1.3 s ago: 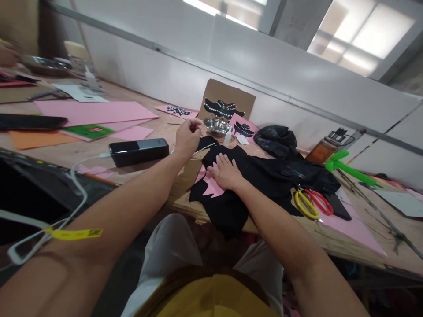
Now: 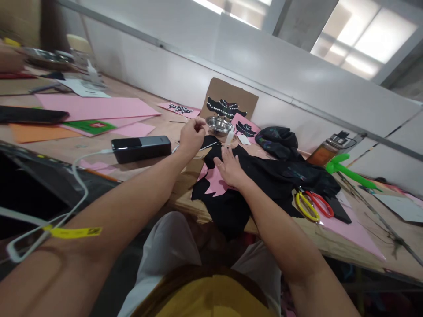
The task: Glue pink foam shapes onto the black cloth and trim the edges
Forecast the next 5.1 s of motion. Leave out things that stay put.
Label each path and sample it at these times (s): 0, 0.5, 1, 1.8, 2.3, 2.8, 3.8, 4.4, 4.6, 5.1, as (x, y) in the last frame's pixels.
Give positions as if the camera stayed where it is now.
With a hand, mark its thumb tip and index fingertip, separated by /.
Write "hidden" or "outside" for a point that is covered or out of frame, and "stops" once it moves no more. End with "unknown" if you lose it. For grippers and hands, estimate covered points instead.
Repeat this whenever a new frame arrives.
left hand: (203, 133)/(206, 126) (203, 133)/(206, 126) (203, 133)/(207, 127) (204, 135)/(207, 130) (204, 135)/(208, 130) (223, 142)/(221, 145) (228, 143)/(226, 146) (224, 141)/(223, 141) (228, 143)/(226, 145) (229, 144)/(224, 147)
right hand: (213, 161)/(220, 150) (209, 163)/(219, 149) (189, 180)/(199, 161) (204, 169)/(214, 158) (192, 177)/(201, 160) (218, 160)/(225, 138) (224, 160)/(227, 138) (223, 160)/(224, 138) (222, 163)/(228, 138) (227, 159)/(225, 137)

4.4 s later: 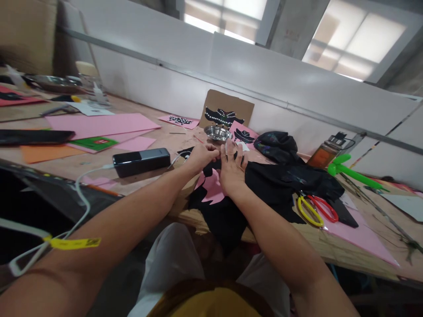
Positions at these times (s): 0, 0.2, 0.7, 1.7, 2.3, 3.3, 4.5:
left hand: (221, 150)/(221, 149) (225, 151)/(224, 153) (226, 152)/(222, 156) (226, 152)/(224, 152) (229, 156)/(228, 156) (223, 152)/(222, 153) (201, 136)/(204, 133)
right hand: (221, 168)/(221, 146) (221, 171)/(225, 146) (225, 167)/(222, 145) (223, 164)/(230, 145) (229, 154)/(228, 155) (256, 251)/(258, 253) (186, 190)/(198, 170)

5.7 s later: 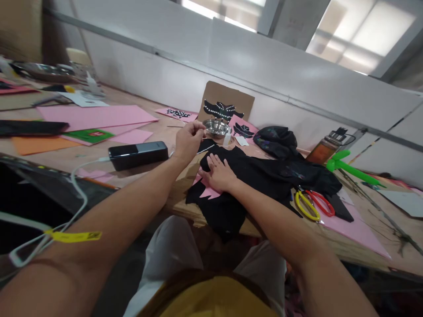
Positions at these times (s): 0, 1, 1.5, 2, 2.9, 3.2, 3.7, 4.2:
left hand: (203, 133)/(206, 131) (211, 140)/(214, 139) (195, 176)/(203, 171) (205, 161)/(209, 162) (192, 149)/(194, 148) (196, 152)/(197, 150) (204, 159)/(204, 159) (203, 167)/(203, 168)
right hand: (199, 169)/(208, 156) (206, 174)/(216, 158) (205, 175)/(215, 158) (205, 178)/(212, 165) (185, 175)/(194, 159) (200, 176)/(208, 161) (208, 200)/(211, 182) (221, 231)/(220, 230)

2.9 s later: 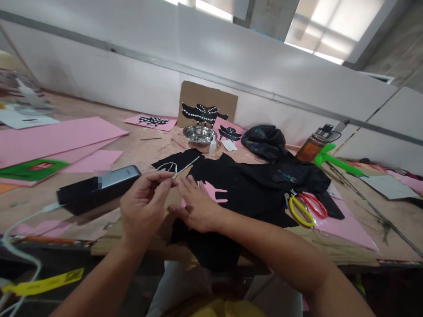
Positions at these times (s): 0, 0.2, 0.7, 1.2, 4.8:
black cloth: (241, 194) (241, 194) (241, 194) (243, 195) (249, 185)
spiky pink foam shape: (210, 193) (210, 193) (210, 193) (210, 193) (228, 196)
left hand: (170, 178)/(172, 174) (176, 180)/(176, 176) (187, 183)/(188, 181) (188, 193)/(188, 192) (219, 184)/(224, 181)
right hand: (166, 207)/(177, 180) (186, 200)/(194, 177) (197, 236)/(199, 209) (218, 263)/(216, 263) (275, 219)/(272, 222)

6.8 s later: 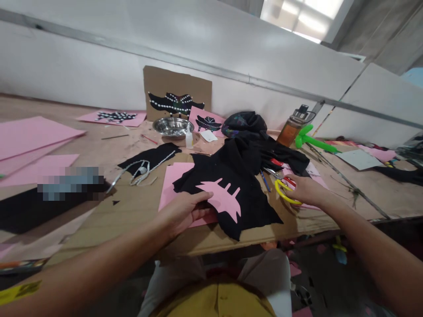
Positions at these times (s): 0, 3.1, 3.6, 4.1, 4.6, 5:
scissors with red and yellow handles: (286, 188) hidden hidden (278, 256) (275, 252) (274, 249)
left hand: (214, 198)/(214, 195) (230, 204)/(232, 201) (230, 204)/(232, 200) (228, 204)/(232, 201) stops

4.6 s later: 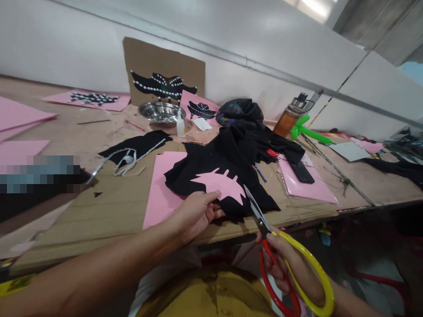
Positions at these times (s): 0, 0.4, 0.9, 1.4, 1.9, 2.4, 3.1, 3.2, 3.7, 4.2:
scissors with red and yellow handles: (273, 242) (272, 240) (269, 234) (268, 236) (268, 231) (267, 229) (267, 224) stops
left hand: (225, 194)/(228, 193) (224, 195)/(227, 194) (224, 196)/(227, 195) (219, 184)/(217, 189) (224, 192)/(224, 193) (224, 194)/(226, 195) stops
right hand: (264, 236)/(256, 244) (262, 231)/(254, 243) (258, 223)/(251, 232) (259, 226)/(253, 235) (259, 214)/(250, 224) (260, 214)/(251, 226) (260, 209)/(250, 221) (260, 207)/(250, 222) stops

